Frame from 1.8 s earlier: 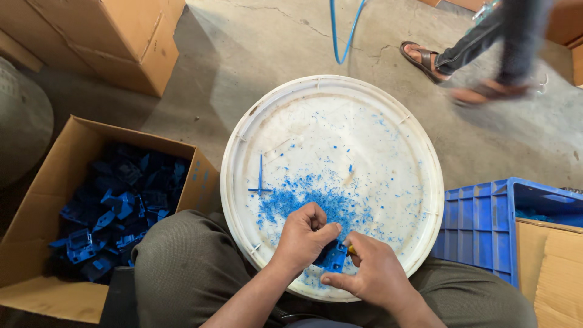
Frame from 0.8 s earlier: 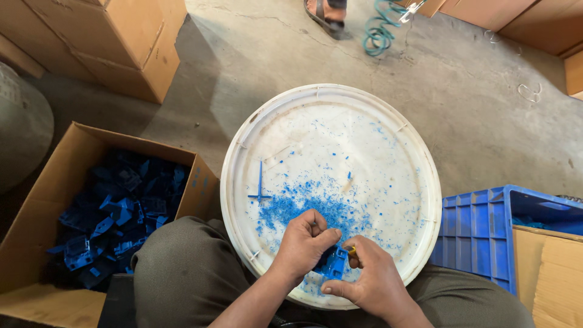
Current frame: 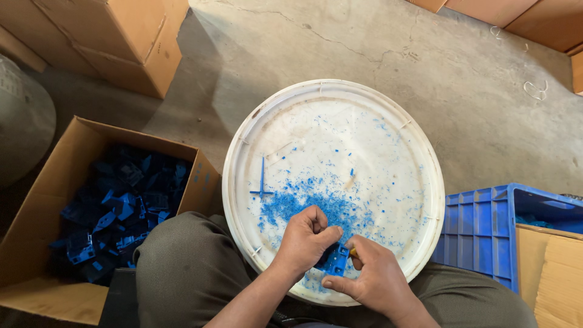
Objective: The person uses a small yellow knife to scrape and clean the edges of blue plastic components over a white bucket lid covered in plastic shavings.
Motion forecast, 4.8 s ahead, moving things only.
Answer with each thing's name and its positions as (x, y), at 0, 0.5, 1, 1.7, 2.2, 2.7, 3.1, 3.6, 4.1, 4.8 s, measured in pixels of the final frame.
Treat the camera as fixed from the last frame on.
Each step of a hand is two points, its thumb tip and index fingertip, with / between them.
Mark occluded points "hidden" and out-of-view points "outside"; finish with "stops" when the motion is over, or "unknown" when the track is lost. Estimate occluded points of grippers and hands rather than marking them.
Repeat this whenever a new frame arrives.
blue plastic component: (333, 258) (332, 258) (331, 252) (334, 242) (334, 244) (330, 237) (330, 236) (336, 237) (337, 235) (329, 236)
small yellow knife: (353, 252) (348, 261) (347, 269) (356, 239) (354, 242) (340, 257) (358, 239) (352, 240) (348, 250) (358, 239)
left hand: (339, 229)/(324, 233) (339, 230)/(323, 232) (335, 225)/(319, 230) (324, 213)/(334, 229) (327, 215)/(334, 232) (324, 213)/(323, 232) (319, 211)/(321, 230) (324, 213)/(323, 235) (327, 214)/(324, 237) (320, 208)/(326, 224)
right hand: (323, 286)/(350, 257) (322, 281)/(355, 271) (324, 273)/(355, 278) (328, 255)/(357, 250) (328, 254)/(357, 253) (324, 261)/(343, 271) (330, 250)/(349, 240) (328, 253)/(351, 240) (330, 252)/(350, 250) (333, 245)/(348, 232)

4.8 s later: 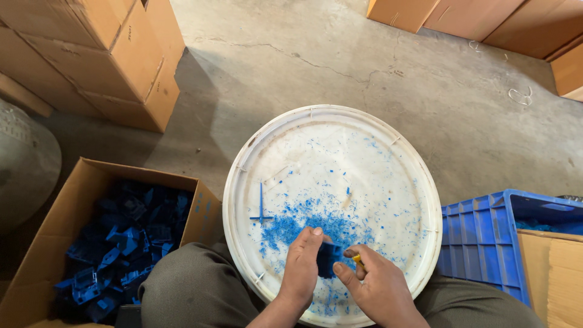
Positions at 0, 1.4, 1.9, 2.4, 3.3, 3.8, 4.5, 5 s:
small yellow knife: (357, 259) (351, 273) (353, 265) (349, 263) (347, 265) stops
left hand: (317, 230)/(324, 246) (329, 252)/(327, 249) (328, 238)/(332, 249) (326, 238)/(327, 253) (328, 238)/(329, 255) (327, 239)/(327, 255) (326, 236)/(325, 252) (325, 233)/(323, 250)
right hand: (333, 268)/(347, 253) (329, 271)/(352, 279) (328, 274)/(352, 274) (324, 286)/(345, 263) (320, 300)/(344, 263) (322, 295)/(346, 268) (321, 291)/(348, 269) (319, 289)/(348, 268)

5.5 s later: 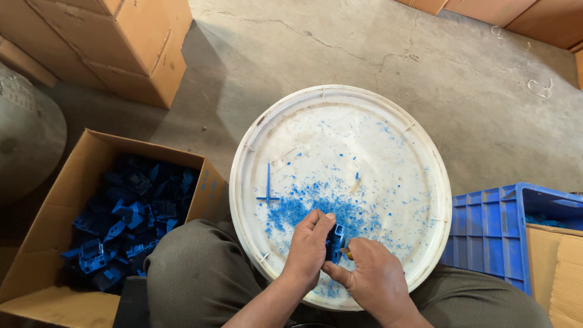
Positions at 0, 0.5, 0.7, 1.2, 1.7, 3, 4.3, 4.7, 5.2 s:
small yellow knife: (350, 254) (350, 262) (348, 264) (353, 249) (354, 252) (356, 234) (354, 246) stops
left hand: (331, 215)/(328, 232) (326, 216)/(323, 231) (319, 212)/(320, 224) (307, 218)/(313, 216) (309, 219)/(316, 217) (329, 211)/(332, 225) (329, 210)/(326, 214) (330, 211)/(327, 217) (333, 213)/(326, 223)
right hand: (321, 269)/(353, 261) (322, 265)/(351, 266) (326, 265)/(347, 270) (327, 255)/(351, 254) (329, 253)/(355, 259) (349, 227)/(356, 230) (327, 261)/(346, 238) (329, 259)/(348, 239) (328, 259)/(344, 244)

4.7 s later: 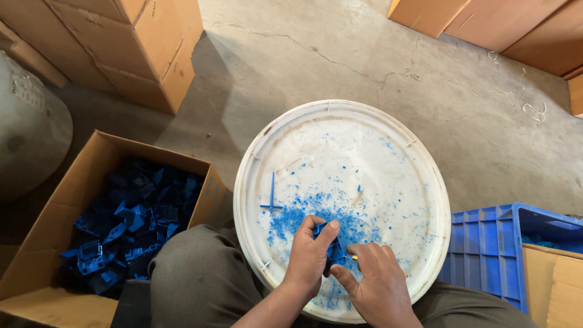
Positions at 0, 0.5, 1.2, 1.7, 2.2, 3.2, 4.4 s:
blue plastic component: (334, 251) (335, 250) (336, 255) (338, 257) (339, 262) (335, 255) (344, 271)
small yellow knife: (355, 258) (352, 260) (356, 262) (359, 273) (358, 272) (371, 276) (377, 279)
left hand: (334, 222)/(331, 228) (336, 225)/(329, 234) (342, 229)/(333, 236) (345, 230)/(337, 237) (340, 231)/(337, 242) (328, 228)/(330, 239) (339, 248)/(348, 266)
right hand: (331, 270)/(350, 251) (330, 270)/(346, 255) (331, 282)/(352, 261) (336, 283)/(358, 274) (354, 274)/(347, 267) (348, 287)/(354, 267) (355, 277)/(361, 271)

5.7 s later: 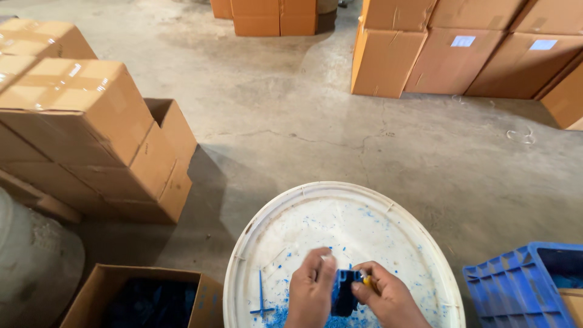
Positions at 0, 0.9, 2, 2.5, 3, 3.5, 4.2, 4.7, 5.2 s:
blue plastic component: (344, 292) (320, 234) (315, 233) (325, 242) stops
small yellow knife: (367, 281) (342, 278) (340, 272) (333, 275) (338, 268) (336, 261) (328, 274) (334, 267) (339, 272)
left hand: (339, 259)/(339, 262) (317, 220)/(312, 221) (311, 219)/(308, 221) (320, 227)/(316, 231) (315, 224)/(312, 229) (316, 227)/(314, 233) (315, 226)/(312, 230) (319, 229)/(315, 233) (318, 228)/(316, 226)
right hand: (353, 286)/(351, 272) (338, 288)/(328, 273) (347, 285)/(335, 277) (337, 286)/(330, 282) (342, 278)/(340, 265) (344, 274)/(341, 256) (338, 289)/(331, 288) (338, 276)/(332, 275) (345, 283)/(340, 277)

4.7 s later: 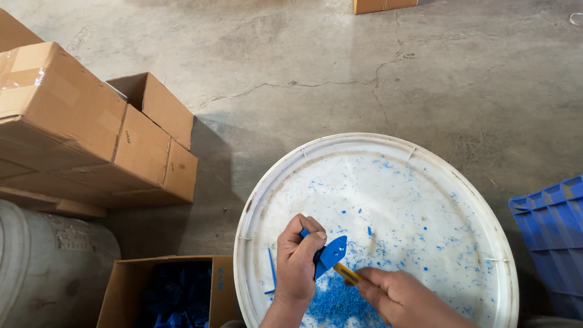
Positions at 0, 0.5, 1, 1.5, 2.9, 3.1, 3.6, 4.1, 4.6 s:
blue plastic component: (330, 255) (328, 252) (324, 245) (329, 247) (329, 255) (332, 256) (333, 256) (335, 255) (327, 243)
small yellow knife: (348, 274) (355, 275) (363, 270) (357, 270) (355, 275) (354, 276) (351, 280) (350, 283) (372, 260)
left hand: (320, 236)/(315, 242) (319, 234)/(316, 232) (312, 226)/(310, 228) (324, 226)/(321, 217) (321, 238)/(314, 242) (323, 239)/(317, 243) (323, 239)/(320, 242) (325, 238)/(321, 241) (318, 229)/(316, 233)
right hand: (354, 287)/(347, 283) (364, 289)/(358, 279) (375, 289)/(370, 267) (368, 288)/(362, 267) (362, 291)/(355, 268) (364, 293)/(358, 269) (367, 301)/(354, 270) (360, 303)/(348, 276) (371, 279)/(368, 271)

